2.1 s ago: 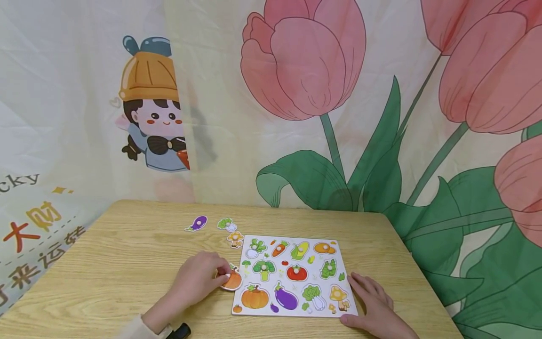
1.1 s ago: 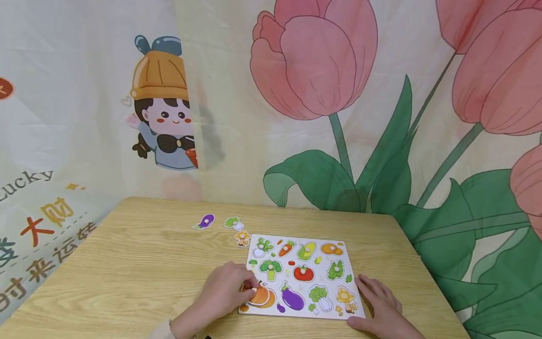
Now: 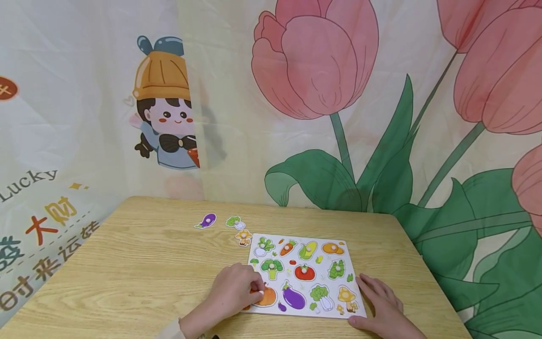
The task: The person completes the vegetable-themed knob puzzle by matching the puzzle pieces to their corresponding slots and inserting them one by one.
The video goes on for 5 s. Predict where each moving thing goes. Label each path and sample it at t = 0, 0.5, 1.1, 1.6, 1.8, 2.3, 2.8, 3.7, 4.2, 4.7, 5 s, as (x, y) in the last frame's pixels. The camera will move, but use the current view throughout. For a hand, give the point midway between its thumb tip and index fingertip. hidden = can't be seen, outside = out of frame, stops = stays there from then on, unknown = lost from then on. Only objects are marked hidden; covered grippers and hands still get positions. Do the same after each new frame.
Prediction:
purple eggplant puzzle piece: (207, 220) (207, 220) (207, 220) (207, 220) (207, 220) (207, 220) (209, 219) (210, 218) (211, 219) (219, 220) (232, 226)
left hand: (249, 292) (250, 293) (250, 293) (249, 287) (241, 273) (214, 232) (200, 218) (197, 219) (198, 219) (205, 219) (218, 224)

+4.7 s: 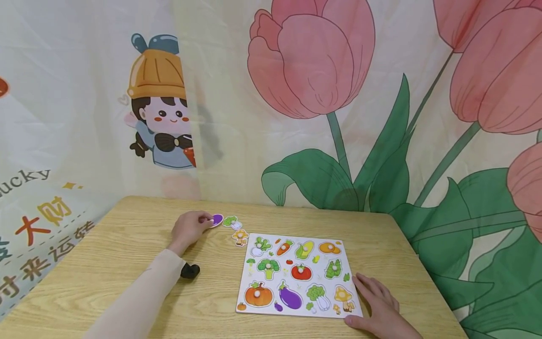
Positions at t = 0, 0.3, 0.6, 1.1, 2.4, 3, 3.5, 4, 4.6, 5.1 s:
purple eggplant puzzle piece: (215, 220) (228, 226) (243, 235) (263, 252) (286, 282) (288, 292) (289, 298) stops
left hand: (201, 219) (214, 224) (228, 233) (247, 248) (270, 277) (272, 283) (274, 290) stops

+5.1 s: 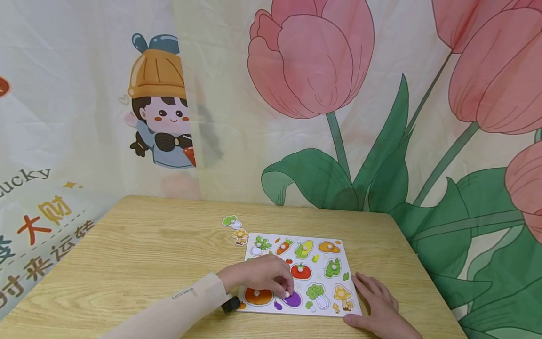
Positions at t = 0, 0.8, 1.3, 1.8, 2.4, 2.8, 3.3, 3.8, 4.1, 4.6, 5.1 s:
green and white cabbage puzzle piece: (232, 222) (232, 222) (232, 222) (232, 222) (232, 222) (233, 224) (232, 224) (232, 222) (238, 220) (252, 229) (266, 243)
left hand: (274, 292) (274, 286) (259, 248) (230, 225) (222, 220) (222, 221) (220, 221) (220, 219) (224, 217) (238, 227) (252, 240)

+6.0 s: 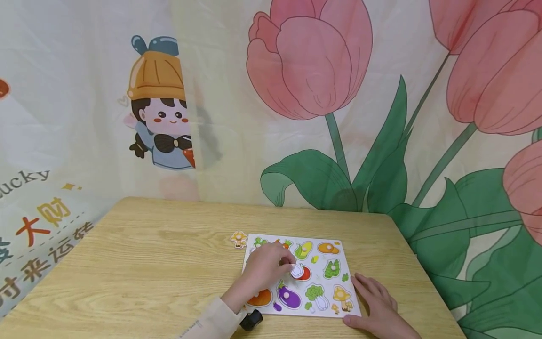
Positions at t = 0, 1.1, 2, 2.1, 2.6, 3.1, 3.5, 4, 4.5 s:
green and white cabbage puzzle piece: (296, 269) (312, 289) (319, 298) stops
left hand: (280, 264) (297, 281) (303, 293) (303, 293) (304, 294) (304, 295) (305, 294) (305, 294) (303, 287)

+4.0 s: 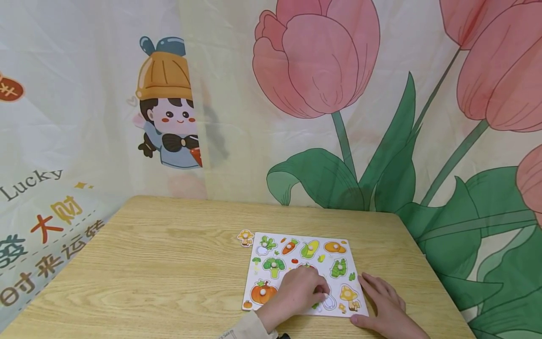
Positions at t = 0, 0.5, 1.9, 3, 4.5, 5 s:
yellow mushroom puzzle piece: (246, 237) (246, 237) (246, 237) (246, 237) (256, 237) (268, 241)
left hand: (312, 293) (309, 286) (243, 224) (234, 231) (242, 233) (254, 237)

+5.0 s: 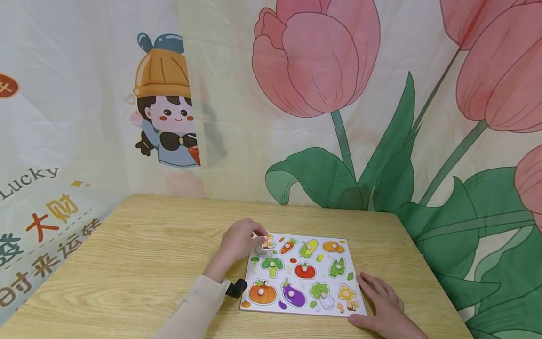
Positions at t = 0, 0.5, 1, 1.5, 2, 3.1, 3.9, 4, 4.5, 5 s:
yellow mushroom puzzle piece: (267, 241) (278, 247) (285, 250) (296, 257) (307, 265) (330, 280) (346, 291) (347, 291) (349, 296) (351, 299)
left hand: (253, 236) (264, 242) (271, 246) (281, 250) (291, 257) (314, 273) (329, 280) (330, 281) (331, 286) (332, 289)

